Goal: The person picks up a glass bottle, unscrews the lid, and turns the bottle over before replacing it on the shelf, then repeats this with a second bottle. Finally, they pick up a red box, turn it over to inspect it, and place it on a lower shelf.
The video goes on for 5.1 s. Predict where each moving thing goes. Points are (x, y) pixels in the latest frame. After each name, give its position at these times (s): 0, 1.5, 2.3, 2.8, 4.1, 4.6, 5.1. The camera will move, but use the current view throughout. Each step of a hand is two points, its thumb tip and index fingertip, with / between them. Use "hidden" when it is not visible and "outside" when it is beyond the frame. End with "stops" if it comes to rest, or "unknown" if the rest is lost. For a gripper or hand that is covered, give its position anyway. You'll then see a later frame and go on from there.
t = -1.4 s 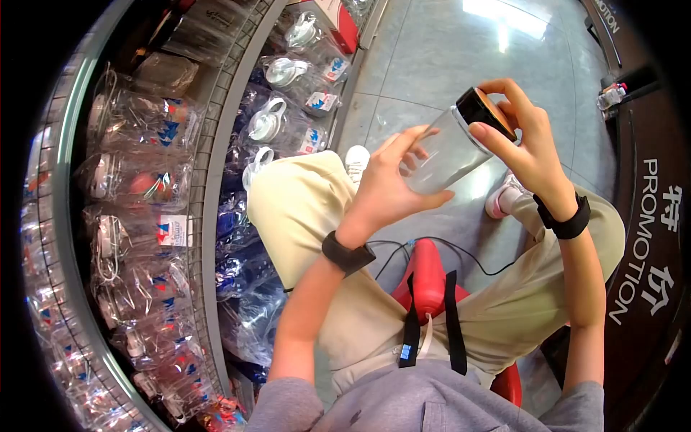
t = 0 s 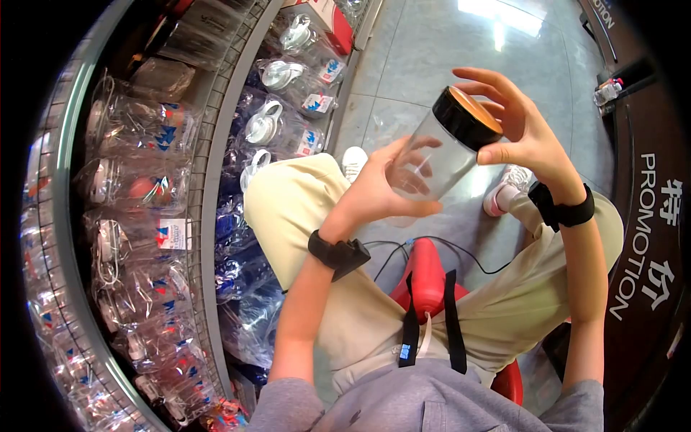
glass bottle with black and orange lid: (441, 149) (196, 59) (167, 82) (179, 83) stops
clear glass bottle with black and gold lid: hidden (151, 87) hidden hidden (171, 61) (190, 50) (329, 44)
black lid with gold top: hidden (147, 49) (147, 49) (147, 49) (148, 45) (176, 26) outside
left hand: (440, 212)/(436, 146) (428, 146)/(402, 119) (427, 149)/(420, 139) (433, 150)/(428, 142) (435, 154)/(429, 145) (433, 154)/(429, 146) (330, 106)/(364, 99)
right hand: (474, 153)/(460, 75) (171, 48)/(175, 30) (144, 90)/(150, 63) (155, 93)/(164, 62) (163, 51)/(152, 31) (182, 42)/(179, 6) outside

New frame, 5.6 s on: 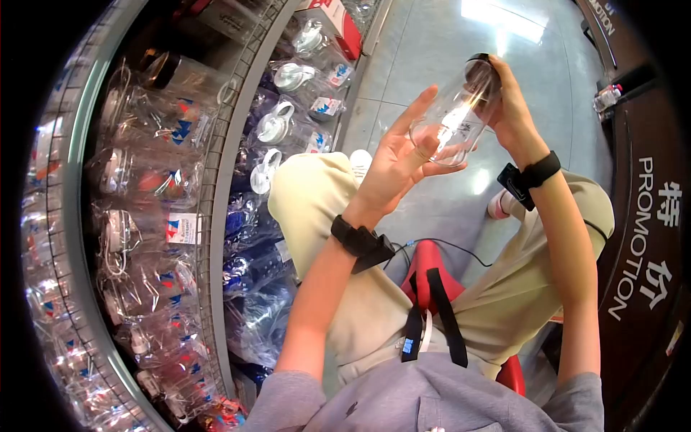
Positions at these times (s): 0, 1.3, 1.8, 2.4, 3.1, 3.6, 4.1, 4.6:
clear glass bottle with black and gold lid: (458, 111) (453, 140) (460, 136) (463, 135) (464, 137) (471, 150) (458, 141) (446, 193)
black lid with gold top: (483, 73) (468, 106) (480, 78) (484, 76) (485, 80) (492, 85) (478, 96) (461, 133)
left hand: (438, 135)/(434, 89) (468, 192)/(454, 118) (460, 207)/(437, 120) (457, 195)/(441, 122) (454, 164)/(443, 127) (465, 197)/(467, 162) (459, 192)/(428, 140) (470, 202)/(458, 152)
right hand: (491, 58)/(474, 71) (478, 94)/(460, 102) (485, 71)/(472, 76) (488, 69)/(475, 72) (493, 70)/(471, 73) (516, 74)/(467, 68) (474, 76)/(468, 66) (462, 144)/(427, 88)

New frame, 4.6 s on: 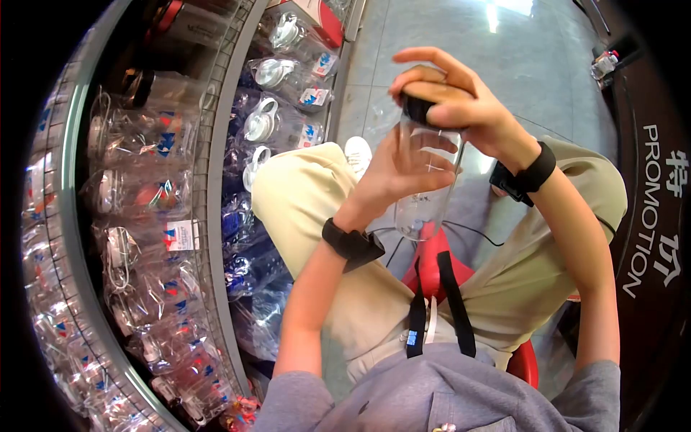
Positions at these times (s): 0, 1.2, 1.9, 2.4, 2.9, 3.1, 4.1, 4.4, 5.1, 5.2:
clear glass bottle with black and gold lid: (428, 173) (415, 160) (418, 169) (421, 154) (396, 149) (395, 151) (398, 166) (400, 160) (379, 169) (378, 171)
black lid with gold top: (434, 105) (436, 117) (438, 124) (434, 116) (415, 119) (410, 121) (429, 154) (434, 148) (409, 162) (409, 164)
left hand: (455, 180)/(441, 127) (442, 179)/(423, 108) (445, 186)/(435, 145) (449, 186)/(433, 116) (432, 165)/(409, 105) (430, 170)/(408, 109) (425, 183)/(412, 127) (429, 179)/(414, 125) (421, 209)/(420, 118) (423, 210)/(420, 121)
right hand: (434, 116)/(395, 62) (412, 126)/(428, 91) (422, 134)/(449, 105) (418, 153)/(395, 79) (425, 156)/(403, 71) (429, 160)/(398, 63) (447, 189)/(417, 113) (430, 213)/(407, 97) (432, 210)/(404, 106) (431, 212)/(403, 109)

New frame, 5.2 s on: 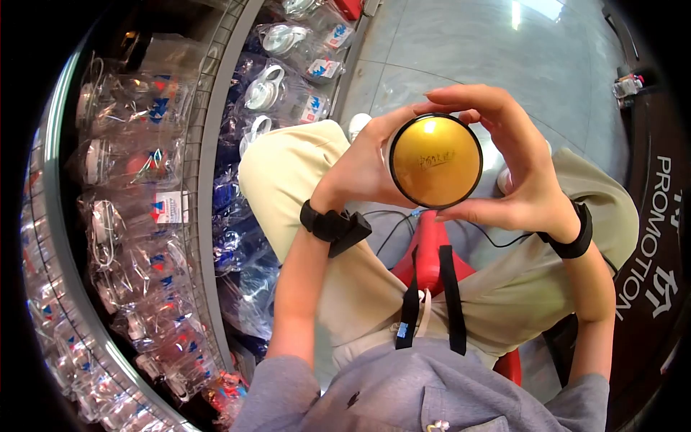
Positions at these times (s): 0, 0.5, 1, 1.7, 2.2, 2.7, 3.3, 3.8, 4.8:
clear glass bottle with black and gold lid: (393, 160) (394, 163) (396, 163) (412, 134) (424, 131) (411, 123) (402, 109) (422, 138) (411, 142)
black lid with gold top: (435, 161) (435, 167) (439, 166) (449, 118) (487, 83) (489, 94) (481, 87) (462, 111) (436, 98)
left hand: (437, 210)/(447, 110) (424, 209)/(437, 110) (430, 207)/(436, 109) (437, 163)/(432, 99) (439, 154)/(430, 90) (436, 135)/(413, 77) (426, 128)/(398, 69) (454, 157)/(437, 100) (451, 152)/(429, 98)
right hand: (450, 216)/(440, 97) (448, 215)/(436, 105) (449, 213)/(440, 106) (440, 149)/(441, 80) (519, 63)/(460, 57) (522, 75)/(452, 63) (485, 118)/(459, 41) (453, 141)/(444, 72) (458, 141)/(460, 91)

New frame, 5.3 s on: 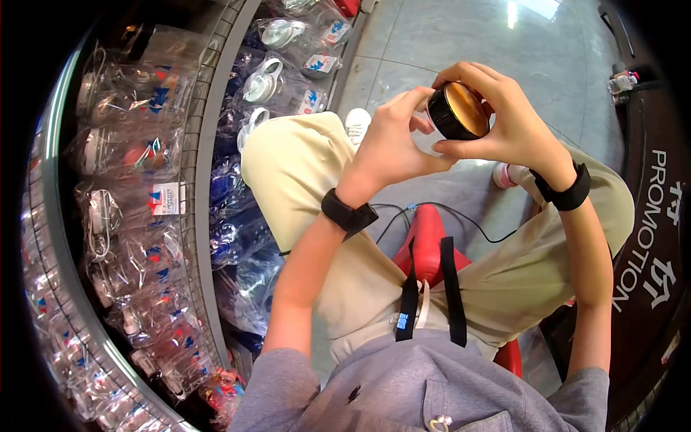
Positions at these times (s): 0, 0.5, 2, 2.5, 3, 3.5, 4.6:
clear glass bottle with black and gold lid: (424, 138) (414, 153) (412, 133) (422, 150) (413, 95) outside (182, 11)
black lid with gold top: (459, 111) (458, 120) (441, 89) (461, 107) (408, 46) outside outside
left hand: (453, 154)/(444, 100) (447, 182)/(454, 124) (451, 147)/(429, 95) (464, 170)/(456, 111) (443, 92)/(398, 64) (348, 82)/(292, 72) (414, 77)/(413, 66)
right hand: (445, 139)/(440, 84) (456, 157)/(432, 87) (458, 118)/(471, 97) (446, 135)/(442, 85) (413, 100)/(413, 61) outside (167, 16)/outside

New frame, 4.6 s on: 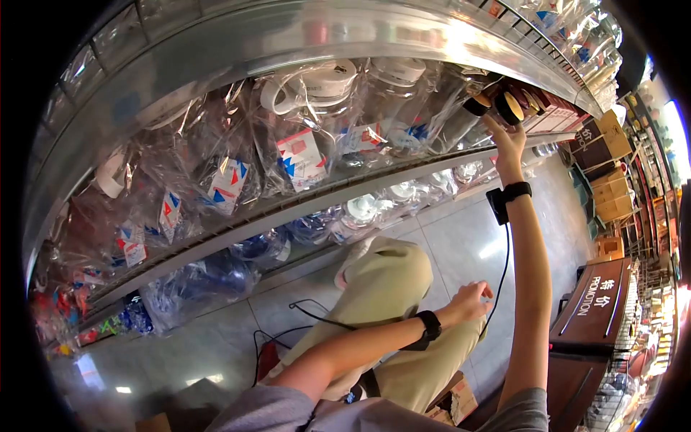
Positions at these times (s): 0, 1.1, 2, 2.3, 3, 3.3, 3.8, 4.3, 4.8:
black lid with gold top: (509, 108) (496, 95) stops
glass bottle with red lid: hidden (504, 123) (527, 153) (509, 260) (493, 328) (491, 331) (488, 333) stops
left hand: (487, 305)/(486, 297) (493, 318)/(492, 310) (487, 304)/(487, 293) (473, 256)/(470, 250) (491, 339)/(485, 318) (476, 354)/(481, 326) (467, 345)/(475, 328) (462, 339)/(468, 327) (461, 338)/(467, 326)
right hand: (484, 116)/(499, 107) (510, 114)/(527, 99) (538, 164)/(561, 167) (549, 281)/(538, 274) (534, 329)/(519, 322) stops

